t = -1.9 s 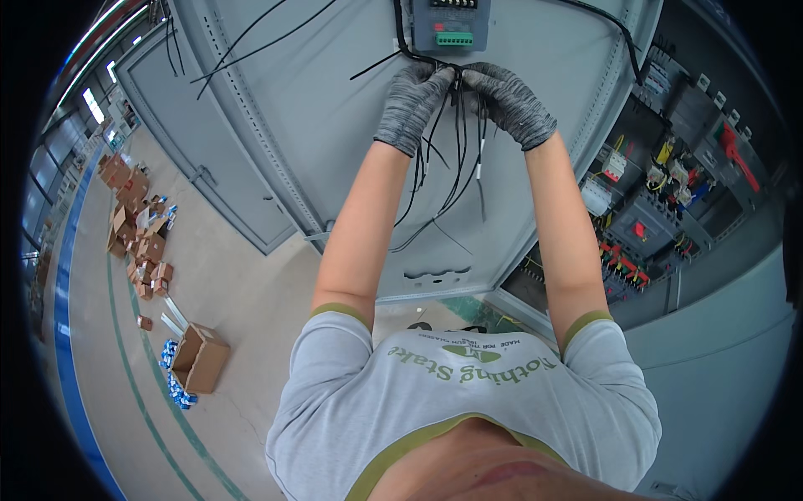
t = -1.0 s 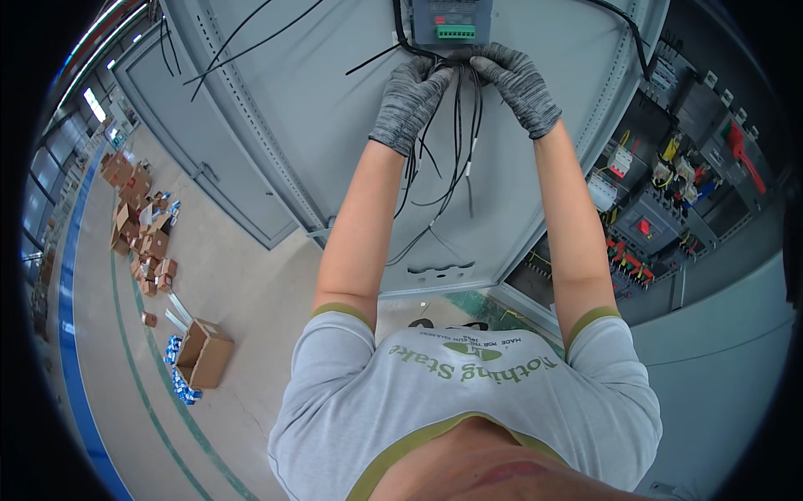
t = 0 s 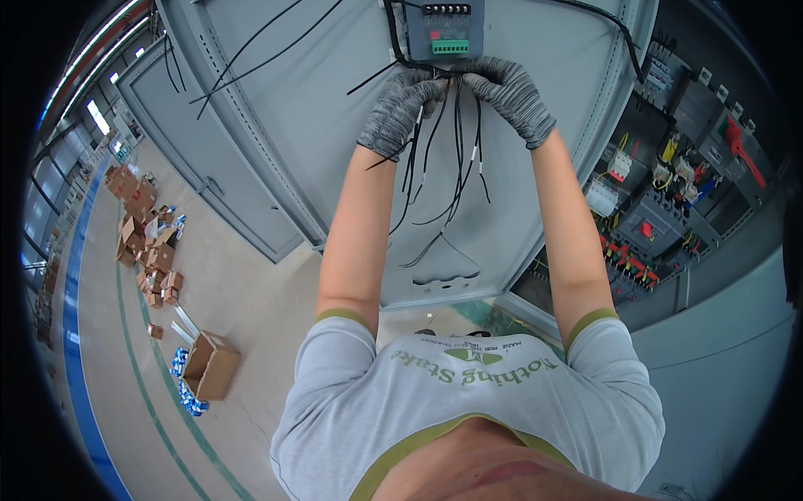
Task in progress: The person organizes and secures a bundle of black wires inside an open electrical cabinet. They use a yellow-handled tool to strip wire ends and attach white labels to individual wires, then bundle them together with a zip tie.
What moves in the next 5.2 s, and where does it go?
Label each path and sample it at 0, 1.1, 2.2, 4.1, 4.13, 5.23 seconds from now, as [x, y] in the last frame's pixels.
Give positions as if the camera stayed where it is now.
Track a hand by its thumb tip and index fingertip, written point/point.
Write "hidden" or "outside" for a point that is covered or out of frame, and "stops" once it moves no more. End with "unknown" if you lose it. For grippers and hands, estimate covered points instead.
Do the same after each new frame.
left hand: [446, 84]/[449, 86] [462, 88]/[446, 86] [450, 83]/[445, 81] [456, 80]/[458, 82] [456, 80]/[457, 82] [463, 79]/[461, 81]
right hand: [465, 78]/[460, 66] [462, 71]/[463, 67] [458, 73]/[458, 68] [481, 79]/[480, 72] [480, 79]/[480, 71] [477, 81]/[474, 82]

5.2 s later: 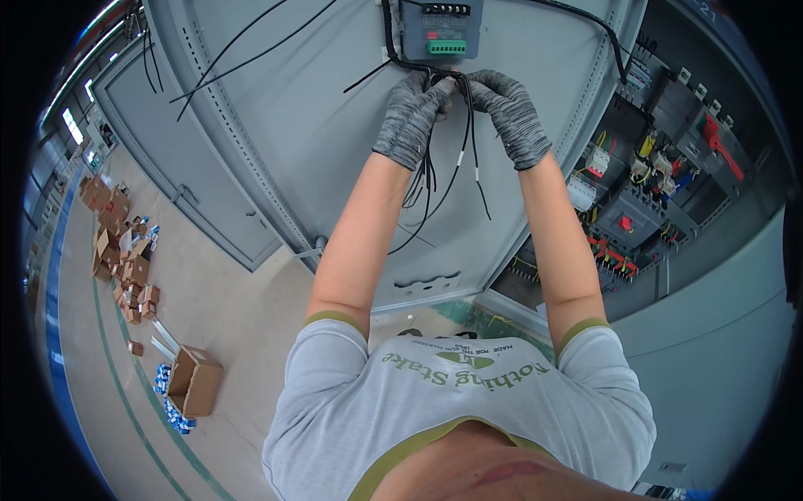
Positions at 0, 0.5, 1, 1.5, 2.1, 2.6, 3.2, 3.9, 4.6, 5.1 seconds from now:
left hand: [454, 80]/[450, 82] [455, 79]/[453, 81] [455, 80]/[456, 78] [455, 79]/[453, 78] [432, 62]/[443, 70] [437, 66]/[442, 71] [432, 66]/[433, 74] [423, 82]/[416, 71] stops
right hand: [468, 82]/[463, 83] [466, 86]/[470, 79] [481, 72]/[480, 67] [474, 80]/[468, 83] [464, 77]/[476, 75] [464, 69]/[469, 73] [461, 73]/[459, 77] [452, 67]/[442, 73] [445, 82]/[453, 83] [465, 76]/[470, 79]

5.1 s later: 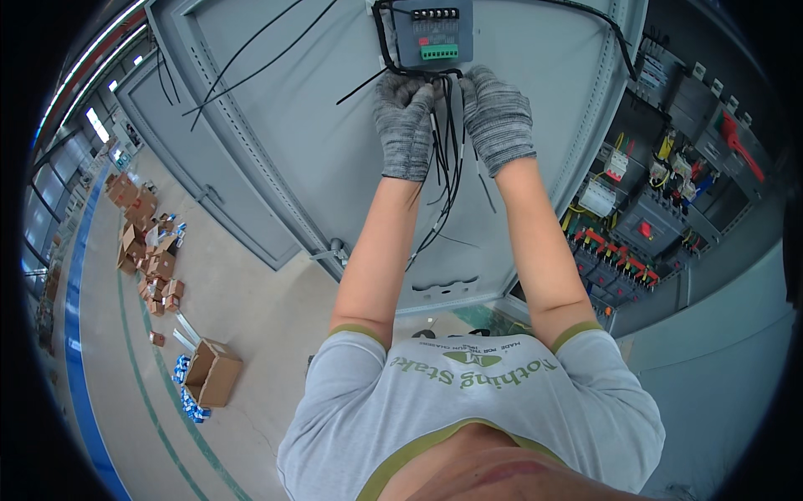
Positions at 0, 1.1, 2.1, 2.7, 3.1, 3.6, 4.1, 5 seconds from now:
left hand: [428, 86]/[419, 72] [429, 86]/[419, 73] [432, 77]/[408, 71] [434, 83]/[433, 82] [432, 82]/[430, 78] [425, 85]/[421, 78] [446, 96]/[428, 79] [438, 96]/[414, 81]
right hand: [465, 78]/[472, 81] [468, 90]/[469, 90] [459, 71]/[456, 80] [452, 67]/[447, 71] [442, 67]/[437, 73] [433, 77]/[434, 72] [454, 74]/[450, 76] [449, 77]/[453, 74]

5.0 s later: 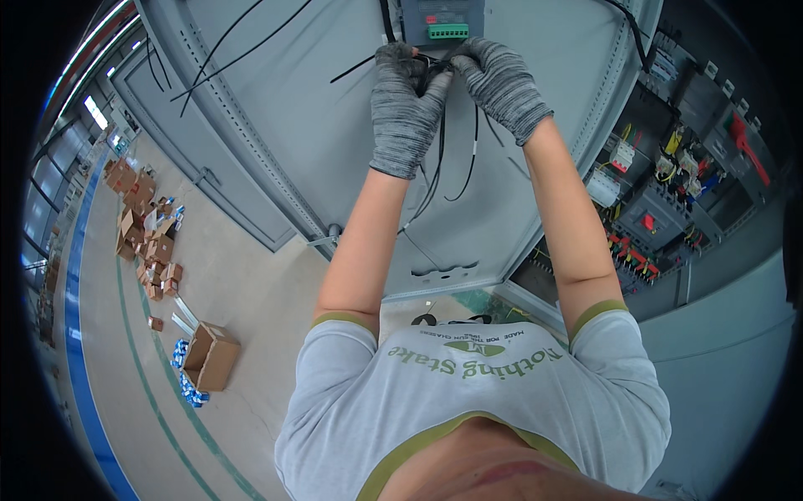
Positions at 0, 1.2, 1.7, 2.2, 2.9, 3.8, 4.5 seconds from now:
bundle of black wires: [443, 118] [438, 121] [451, 118] [459, 115] [454, 113] stops
left hand: [445, 77]/[419, 60] [437, 72]/[435, 59] [448, 68]/[441, 54] [447, 65]/[447, 54] stops
right hand: [457, 58]/[461, 54] [455, 63]/[458, 55] [480, 61]/[477, 57] [478, 61]/[467, 60] [472, 63]/[476, 59] [477, 68]/[469, 61] [472, 83]/[467, 74]

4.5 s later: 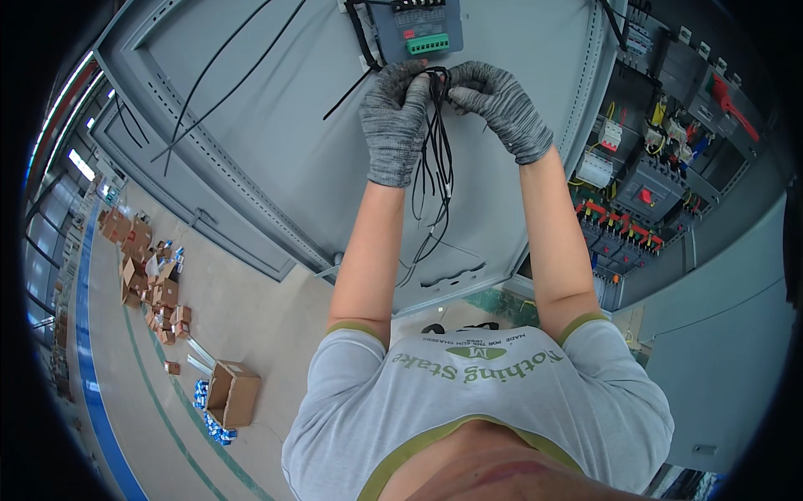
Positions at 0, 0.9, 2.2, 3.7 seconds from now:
left hand: [425, 78]/[425, 65] [430, 80]/[428, 65] [422, 82]/[422, 66] [414, 85]/[412, 75]
right hand: [454, 91]/[447, 82] [445, 86]/[446, 96] [444, 90]/[452, 94] [459, 73]/[448, 83]

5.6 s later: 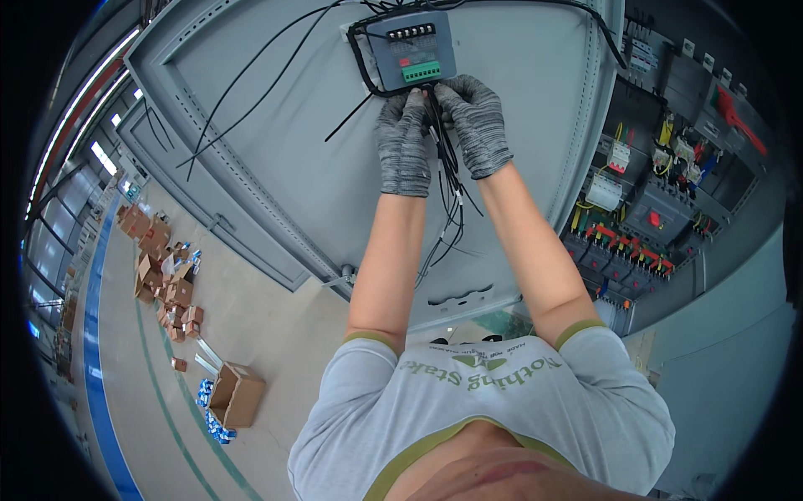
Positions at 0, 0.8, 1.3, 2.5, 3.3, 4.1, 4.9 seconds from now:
bundle of black wires: [442, 139] [442, 140] [432, 138] [437, 144] [431, 147] [424, 148] [422, 147]
left hand: [415, 90]/[420, 87] [419, 102]/[411, 96] [410, 103]/[414, 96] [407, 73]/[395, 79] [401, 130]/[398, 118] [392, 105]/[390, 100] [401, 117]/[402, 103]
right hand: [439, 89]/[437, 93] [439, 85]/[433, 90] [436, 81]/[428, 86] [429, 87]/[426, 95] [415, 100]/[415, 92] [426, 109]/[424, 100] [425, 114]/[425, 103]

